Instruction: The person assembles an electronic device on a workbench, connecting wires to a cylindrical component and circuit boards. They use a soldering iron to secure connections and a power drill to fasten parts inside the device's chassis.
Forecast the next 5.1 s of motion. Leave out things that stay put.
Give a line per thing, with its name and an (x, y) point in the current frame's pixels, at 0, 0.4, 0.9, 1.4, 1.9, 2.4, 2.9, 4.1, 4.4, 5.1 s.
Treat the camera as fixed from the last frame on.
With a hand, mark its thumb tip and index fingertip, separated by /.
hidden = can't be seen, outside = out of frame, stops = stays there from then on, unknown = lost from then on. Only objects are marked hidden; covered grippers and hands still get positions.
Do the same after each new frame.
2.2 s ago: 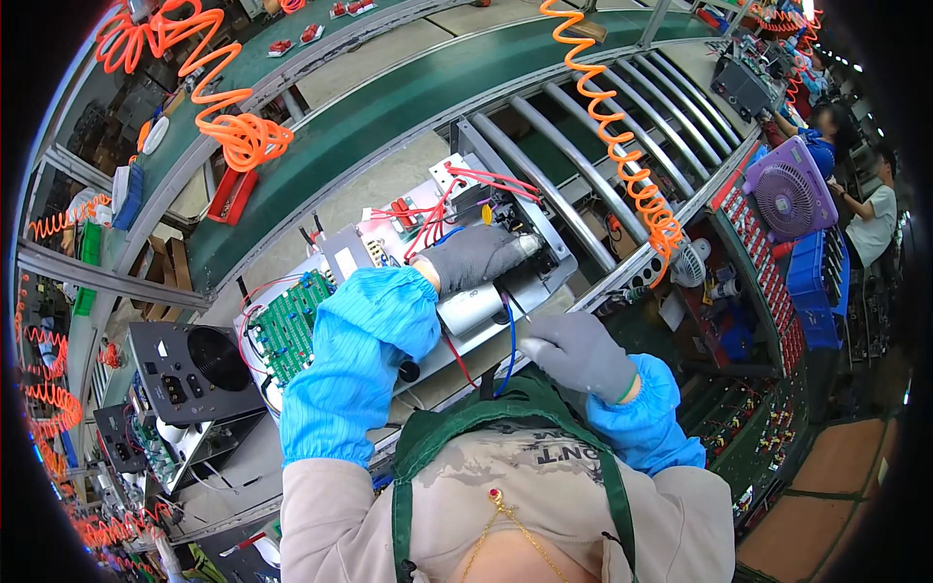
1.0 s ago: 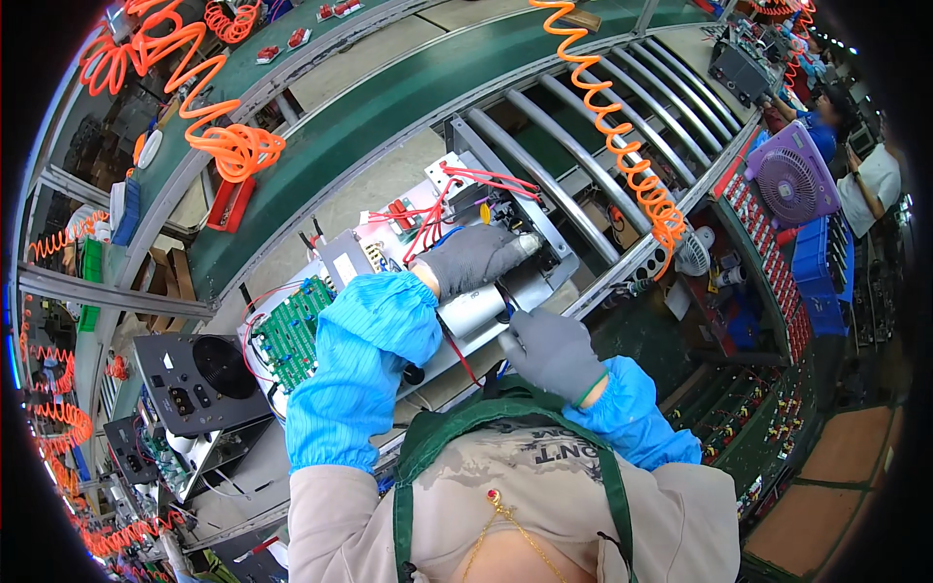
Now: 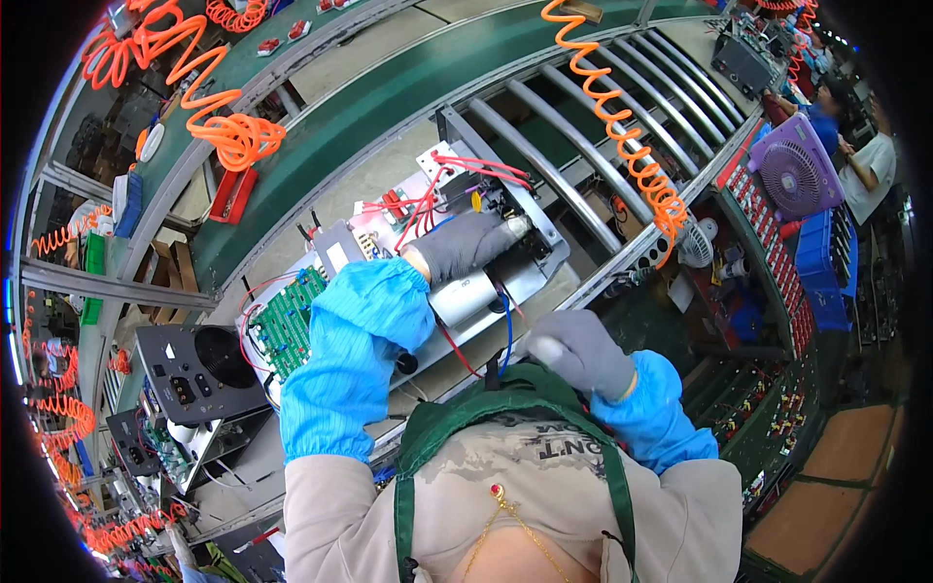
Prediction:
small metal wrench: (518, 309) (514, 302) (499, 280) (505, 286) (527, 308) (557, 291) hidden hidden hidden hidden
metal socket wrench: hidden hidden hidden hidden (510, 266) (497, 248) (477, 393) (416, 574) hidden hidden
thick blue wire: (510, 332) (510, 332) (510, 332) (510, 332) (510, 332) (510, 332) (510, 332) (510, 332) (519, 314) (582, 272)
thick red wire: (453, 345) (453, 345) (453, 345) (453, 345) (453, 345) (453, 345) (453, 345) (453, 345) (453, 345) (526, 310)
left hand: (522, 226)/(508, 246) (521, 230)/(508, 245) (521, 231)/(510, 242) (526, 229)/(513, 241) (515, 260)/(502, 252) (504, 270)/(504, 238) (478, 410)/(473, 398) (406, 572)/(395, 579) (452, 430)/(440, 414) (493, 335)/(500, 315)
right hand: (525, 348)/(528, 352) (526, 330)/(536, 360) (503, 291)/(528, 310) (510, 323)/(522, 321) (522, 349)/(534, 344) (565, 322)/(577, 327) (562, 275)/(561, 244) (564, 293)/(558, 282) (502, 341)/(489, 334) (550, 317)/(546, 309)

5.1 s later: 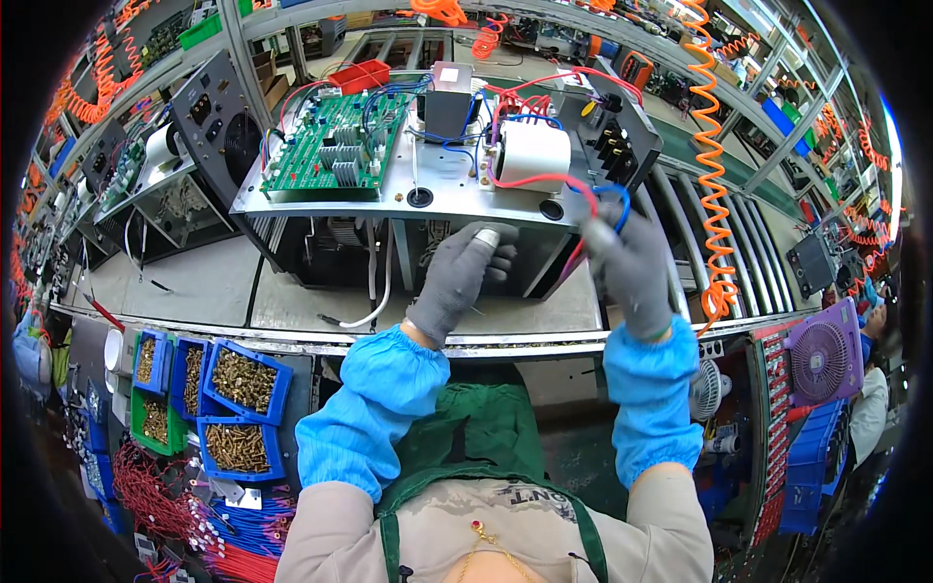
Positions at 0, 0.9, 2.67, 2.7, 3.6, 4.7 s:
thick blue wire: (625, 201) (630, 176) (550, 247) stops
thick red wire: (561, 178) (548, 213) (539, 202) stops
white sleeved cable with ring terminal: (372, 270) (372, 270) (385, 259) (386, 261) (399, 278) (405, 278)
white sleeved cable with ring terminal: (383, 302) (383, 302) (403, 287) (405, 296) (354, 273) (441, 271)
left hand: (499, 238)/(514, 237) (535, 282)/(520, 277) (378, 280)/(377, 267) (384, 282)/(383, 270) (385, 326)/(393, 318) (432, 256)/(378, 219)
right hand: (574, 231)/(569, 232) (601, 194)/(598, 195) (404, 286)/(397, 296) (412, 285)/(403, 295) (441, 323)/(437, 309) (484, 293)/(489, 286)

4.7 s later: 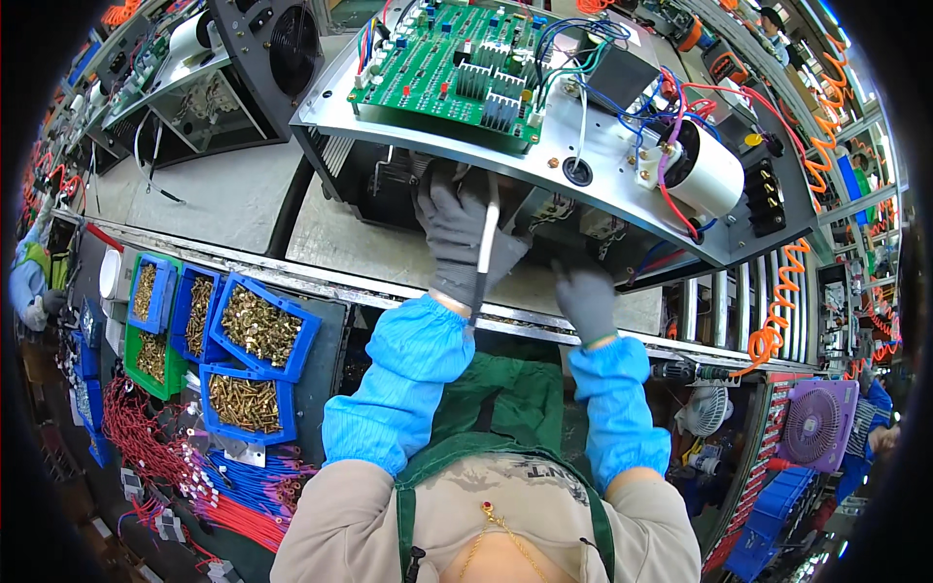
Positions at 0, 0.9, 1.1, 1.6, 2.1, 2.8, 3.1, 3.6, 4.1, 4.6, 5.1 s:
white sleeved cable with ring terminal: (487, 240) (503, 204) (484, 207) (475, 243) (499, 202) (498, 198) hidden hidden hidden hidden hidden
white sleeved cable with ring terminal: (529, 240) (553, 256) (547, 259) hidden hidden hidden hidden hidden hidden hidden hidden
left hand: (521, 220)/(470, 162) (515, 273)/(541, 253) (500, 283)/(508, 266) (462, 252)/(464, 239) (457, 222)/(452, 220) (465, 208)/(435, 170) (521, 221)/(453, 164) (518, 219)/(503, 172) (522, 226)/(508, 209) (526, 225)/(507, 221) (307, 266)/(276, 230)
right hand: (556, 268)/(560, 260) (572, 261)/(578, 253) (567, 297)/(578, 281) (516, 257)/(505, 252) (514, 240)/(523, 238) (506, 241)/(518, 239) (514, 242)/(519, 230) (558, 260)/(560, 246) (553, 242)/(555, 228) (573, 232)/(583, 211) (545, 235)/(559, 213)

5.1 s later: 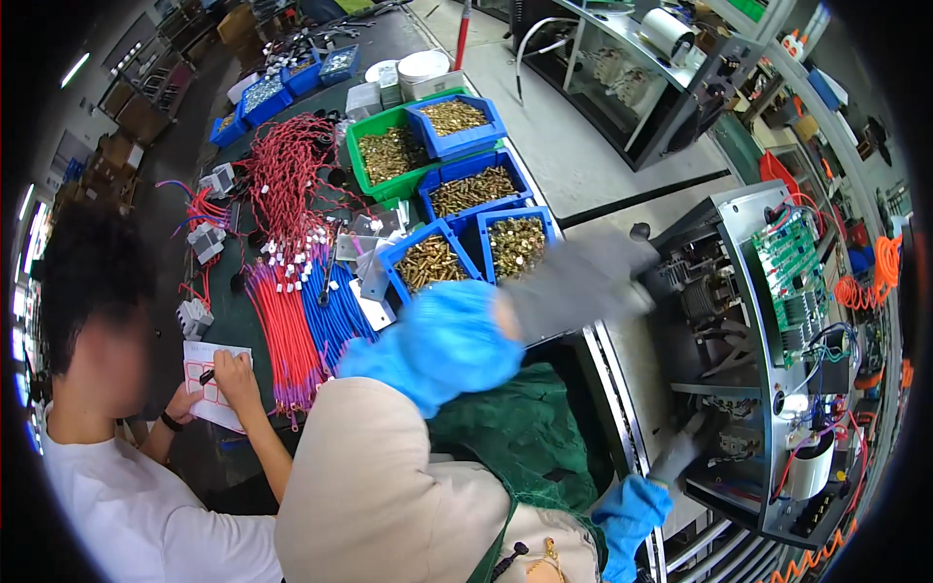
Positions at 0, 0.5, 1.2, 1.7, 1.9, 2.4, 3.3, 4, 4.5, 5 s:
twisted red-black wire with white plug and black end: hidden (304, 157) (416, 121) (624, 309) (651, 299) (686, 370) (696, 461) (787, 398) (774, 403) (774, 403)
left hand: (620, 284)/(626, 238) (304, 157)/(308, 140) (247, 9)/outside (621, 222)/(642, 226) (623, 225)/(643, 216) (695, 381)/(711, 370) (747, 394)/(754, 398) (736, 413)/(738, 401) (736, 351)/(750, 339) (712, 388)/(714, 359)
right hand: (694, 414)/(713, 410) (680, 421)/(677, 413) (620, 427)/(638, 403) (668, 441)/(678, 415) (693, 424)/(712, 410) (689, 431)/(708, 415) (773, 390)/(781, 393) (810, 402)/(815, 403) (727, 508)/(750, 489) outside

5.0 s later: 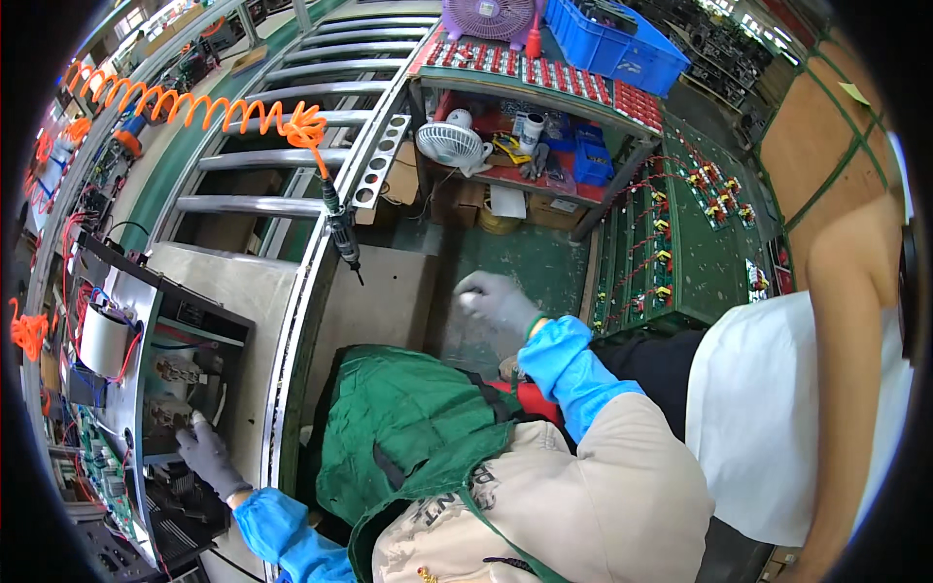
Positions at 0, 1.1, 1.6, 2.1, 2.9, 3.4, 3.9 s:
small green circuit board with twisted lead: hidden (701, 189) (691, 219) (696, 249) (684, 264) (689, 252) (689, 270)
left hand: (194, 418)/(188, 426) (214, 530)/(216, 527) (193, 500)/(192, 494) (230, 410)/(229, 397) (297, 420)/(295, 408) (297, 423)/(296, 410) (292, 426)/(293, 412)
right hand: (464, 299)/(460, 293) (682, 202)/(687, 199) (682, 217)/(687, 219) (713, 241)/(707, 243) (673, 296)/(685, 254) (690, 265)/(683, 248) (673, 294)/(688, 263)

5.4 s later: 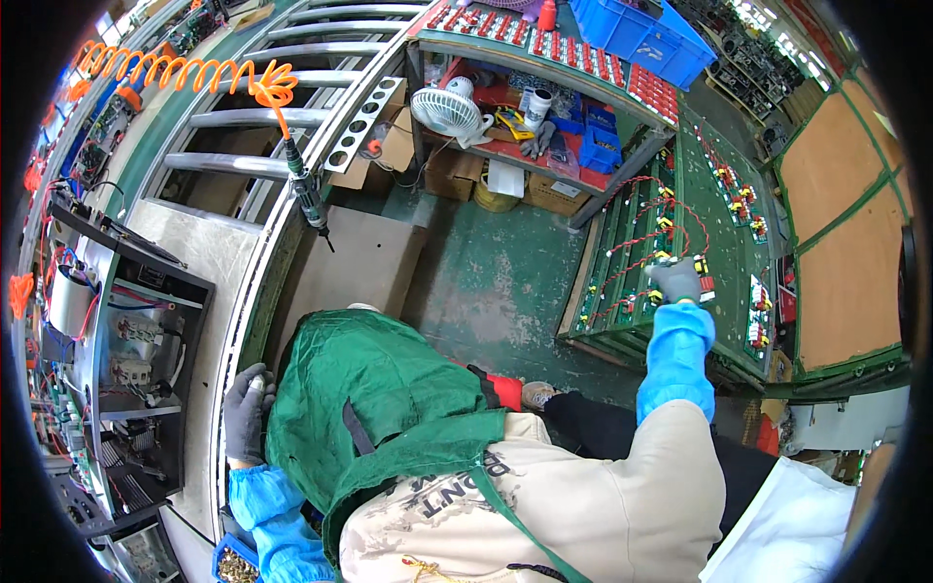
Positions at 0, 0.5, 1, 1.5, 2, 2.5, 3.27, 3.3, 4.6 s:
small green circuit board with twisted lead: (665, 270) (480, 223) (240, 381) (265, 416) (279, 435) (280, 425) (278, 425) (278, 425) (183, 404)
left hand: (258, 381)/(261, 366) (358, 360)/(335, 310) (251, 387)/(229, 378) (248, 422)/(244, 409) (265, 437)/(261, 427) (266, 428)/(262, 417) (263, 429)/(259, 418) (264, 429)/(259, 419) (170, 416)/(166, 402)
right hand: (651, 272)/(682, 265) (456, 245)/(480, 211) (240, 342)/(243, 344) (121, 302)/(112, 297) (135, 362)/(151, 367) (142, 370)/(157, 361) (125, 374)/(134, 369) (128, 374)/(141, 372) (99, 380)/(91, 370)

